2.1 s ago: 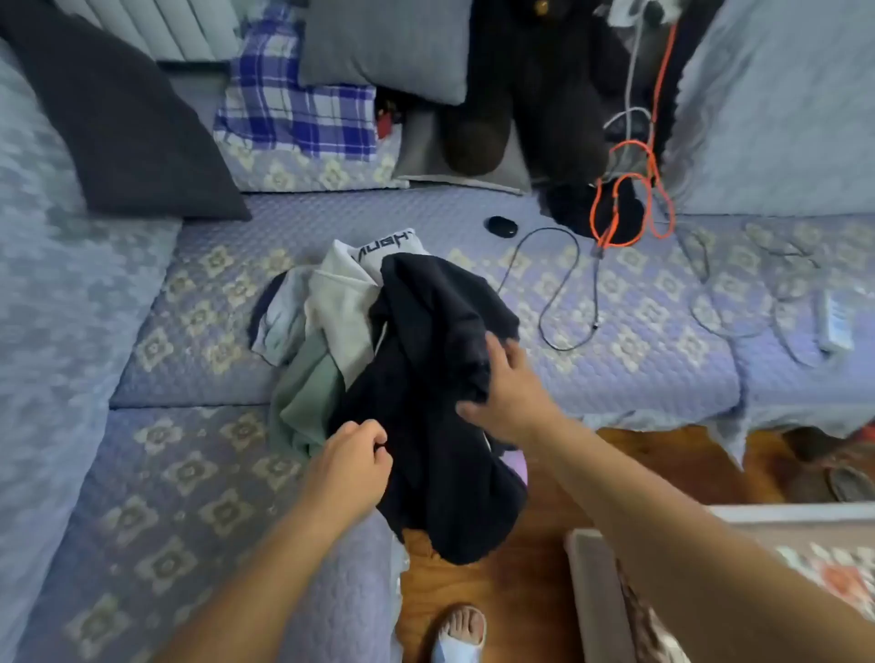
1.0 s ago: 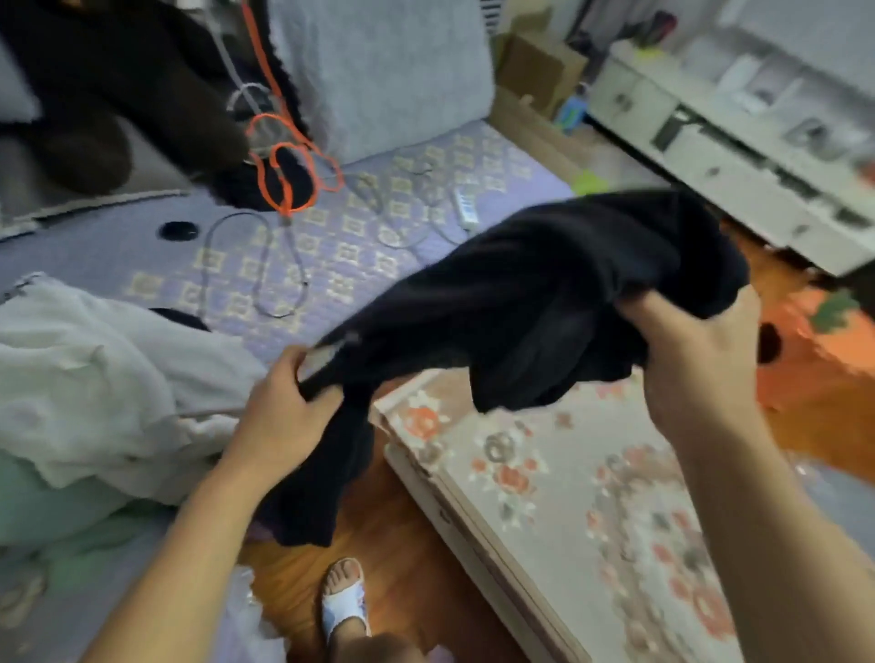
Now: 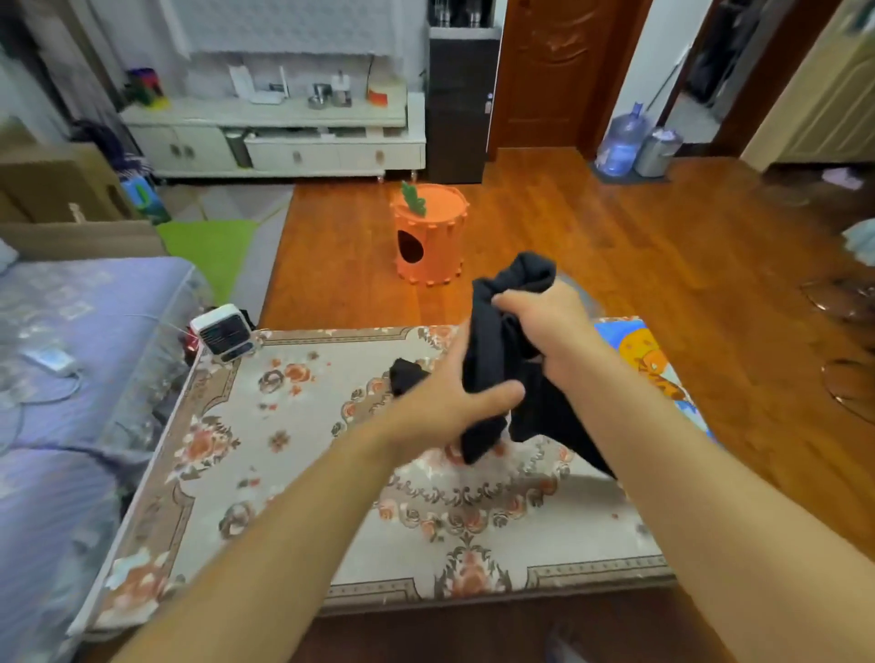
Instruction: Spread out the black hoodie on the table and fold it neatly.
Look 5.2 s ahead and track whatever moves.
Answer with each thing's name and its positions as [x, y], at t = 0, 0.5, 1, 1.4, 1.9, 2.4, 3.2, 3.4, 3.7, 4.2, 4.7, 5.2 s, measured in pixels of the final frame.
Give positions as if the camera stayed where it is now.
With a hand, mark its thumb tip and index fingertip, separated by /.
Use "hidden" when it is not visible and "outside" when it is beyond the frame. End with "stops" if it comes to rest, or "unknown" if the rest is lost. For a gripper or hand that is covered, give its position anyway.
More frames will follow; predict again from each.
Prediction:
black hoodie: [513, 369] [481, 367] [436, 444] [447, 457] [460, 464] [467, 481] [468, 484] [471, 486] [495, 477] [496, 491] [566, 511] [576, 510]
left hand: [522, 386]/[495, 315] [399, 301]/[406, 306] [342, 457]/[347, 462] [413, 508]/[408, 475] [396, 470]/[401, 456] [428, 553]/[422, 542] [411, 503]/[404, 475] [411, 504]/[407, 479] [416, 514]/[415, 485] [421, 504]/[425, 499] [514, 511]/[522, 507] [570, 456]/[563, 436]
right hand: [495, 300]/[503, 293] [523, 319]/[533, 333] [471, 465]/[462, 459] [450, 490]/[453, 455] [498, 451]/[485, 434] [548, 512]/[520, 491] [428, 410]/[429, 386] [456, 373]/[447, 362] [583, 398]/[583, 389] [522, 438]/[531, 408] [636, 482]/[612, 479] [600, 465]/[599, 466]

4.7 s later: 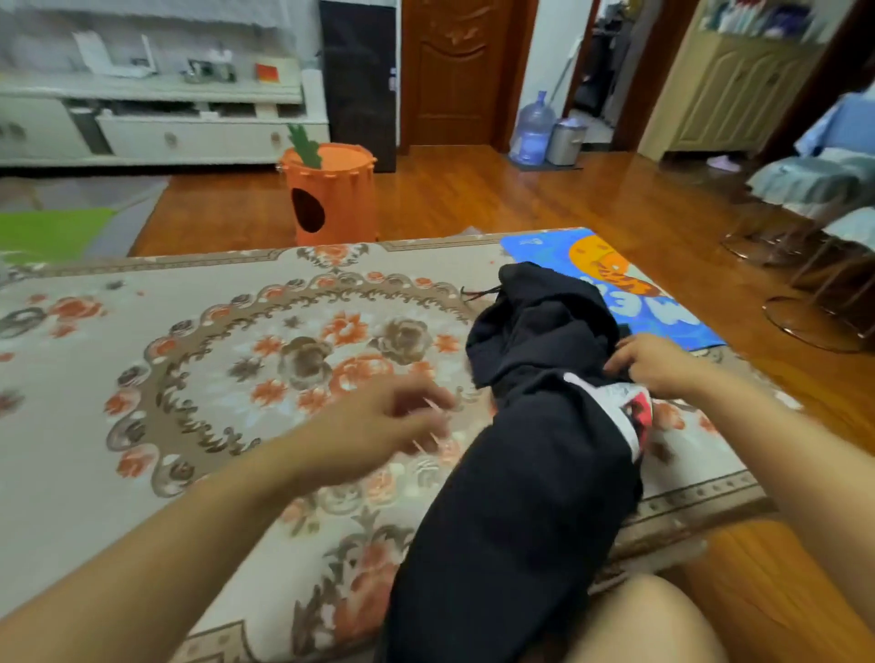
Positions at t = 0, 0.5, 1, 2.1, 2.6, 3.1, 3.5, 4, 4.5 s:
black hoodie: [540, 451] [556, 441] [506, 256] [235, 397] [210, 403] [169, 407] [168, 416] [199, 426] [147, 420]
left hand: [443, 417]/[460, 408] [534, 344]/[518, 328] [404, 50]/[411, 92] [179, 453]/[151, 430] outside [130, 285]/[93, 265] outside [88, 438]/[70, 407] [56, 426]/[41, 401]
right hand: [640, 375]/[603, 379] [580, 365]/[578, 373] [552, 74]/[554, 94] [327, 367]/[334, 345] [307, 381]/[309, 339] [2, 211]/outside [221, 309]/[220, 297] [320, 346]/[332, 335] [205, 291]/[205, 288]

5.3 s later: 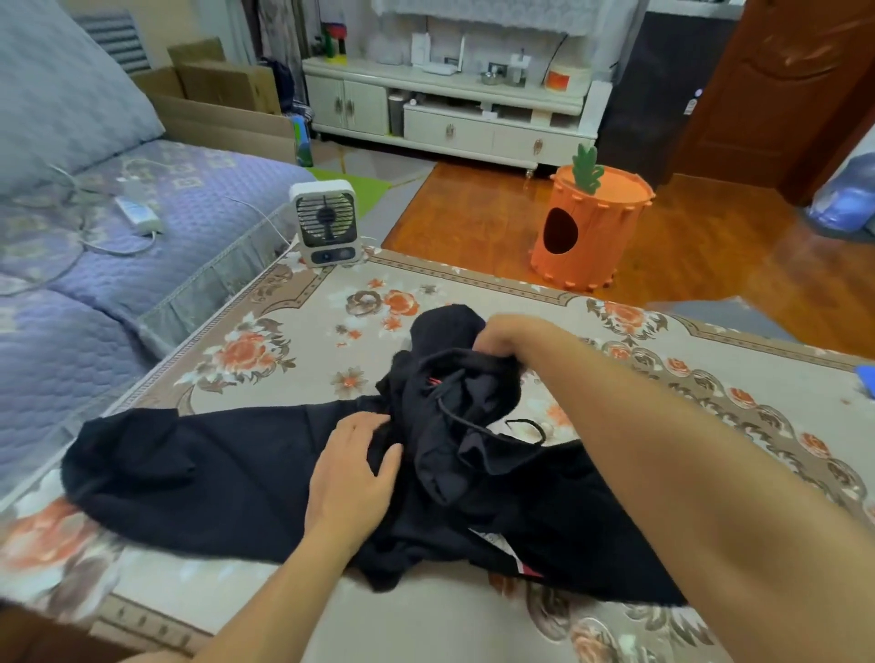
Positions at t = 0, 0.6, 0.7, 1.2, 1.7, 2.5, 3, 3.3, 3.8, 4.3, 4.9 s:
black hoodie: [431, 478] [453, 430] [469, 429] [511, 443] [468, 470] [488, 462] [613, 294] [617, 423] [621, 553] [558, 505] [488, 421]
left hand: [394, 443]/[389, 417] [402, 444]/[390, 402] [408, 449]/[398, 411] [718, 644]/[655, 496] [434, 364]/[445, 363] [508, 641]/[470, 520] [668, 60]/[640, 28] unknown
right hand: [469, 355]/[482, 353] [594, 378]/[614, 354] [651, 466]/[665, 437] [783, 491]/[737, 500] [605, 513]/[584, 425] [731, 323]/[738, 299] outside unknown

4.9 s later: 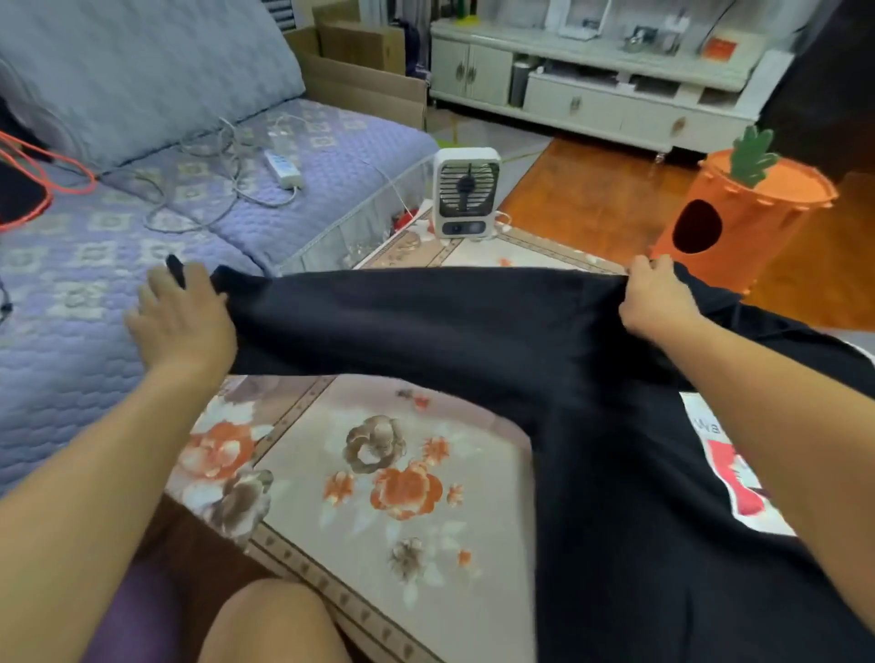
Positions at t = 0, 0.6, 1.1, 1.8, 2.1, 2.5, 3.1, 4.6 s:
black hoodie: [643, 437] [714, 549] [686, 488] [661, 459] [639, 437] [678, 510] [774, 600] outside
left hand: [216, 302]/[186, 278] [531, 403]/[518, 368] [361, 311]/[365, 287] [332, 306]/[348, 292] [276, 289]/[270, 273] [558, 465]/[543, 425] [477, 588]/[496, 555] outside
right hand: [632, 305]/[636, 271] outside [629, 364]/[600, 322] [568, 337]/[551, 304] [586, 305]/[580, 298] [707, 442]/[704, 395] outside outside

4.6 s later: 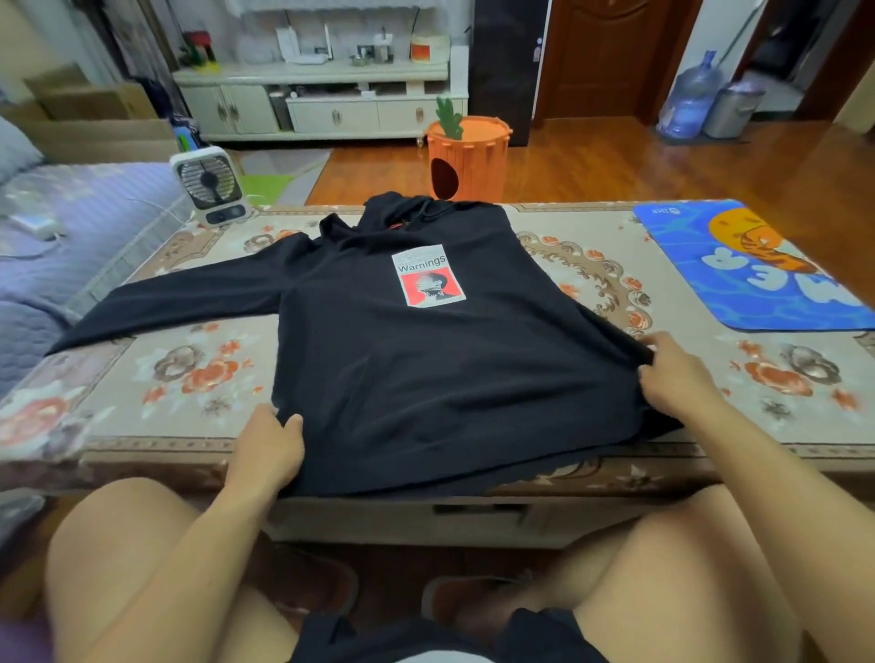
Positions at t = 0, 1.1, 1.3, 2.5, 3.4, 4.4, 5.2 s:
black hoodie: [431, 342] [428, 338] [421, 331] [423, 317] [428, 327] [456, 295] [479, 328]
left hand: [297, 415]/[282, 418] [351, 275]/[338, 261] [334, 262]/[323, 248] [402, 276]/[403, 262] [401, 275]/[402, 265] [528, 286]/[520, 266] [529, 277]/[521, 264]
right hand: [647, 367]/[651, 340] [541, 260]/[547, 254] [517, 245]/[538, 242] [493, 214]/[505, 216] [469, 263]/[468, 276] outside [564, 268]/[564, 254]

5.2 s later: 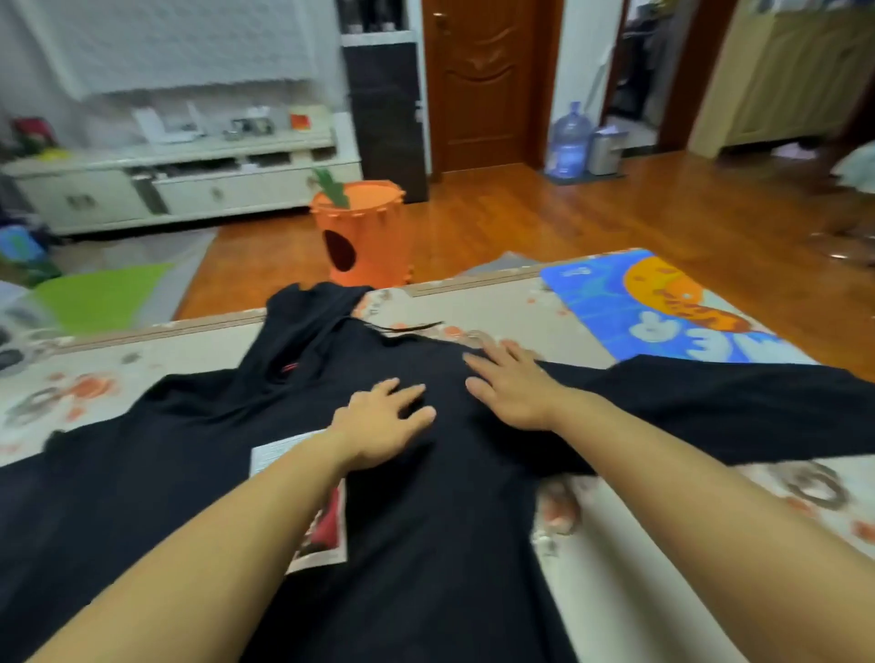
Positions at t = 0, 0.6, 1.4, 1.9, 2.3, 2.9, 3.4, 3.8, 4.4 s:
black hoodie: [369, 499] [302, 457] [281, 486] [258, 546] [273, 567] [261, 584] [226, 634] [262, 580] [356, 448]
left hand: [426, 409]/[417, 384] [191, 365]/[181, 371] [68, 560]/[62, 521] outside outside outside outside outside/[313, 637] [486, 431]/[475, 389]
right hand: [473, 384]/[470, 358] [377, 327]/[383, 329] [299, 445]/[310, 415] outside/[530, 627] [645, 662]/[653, 622] outside outside [724, 500]/[687, 480] [728, 377]/[730, 347]

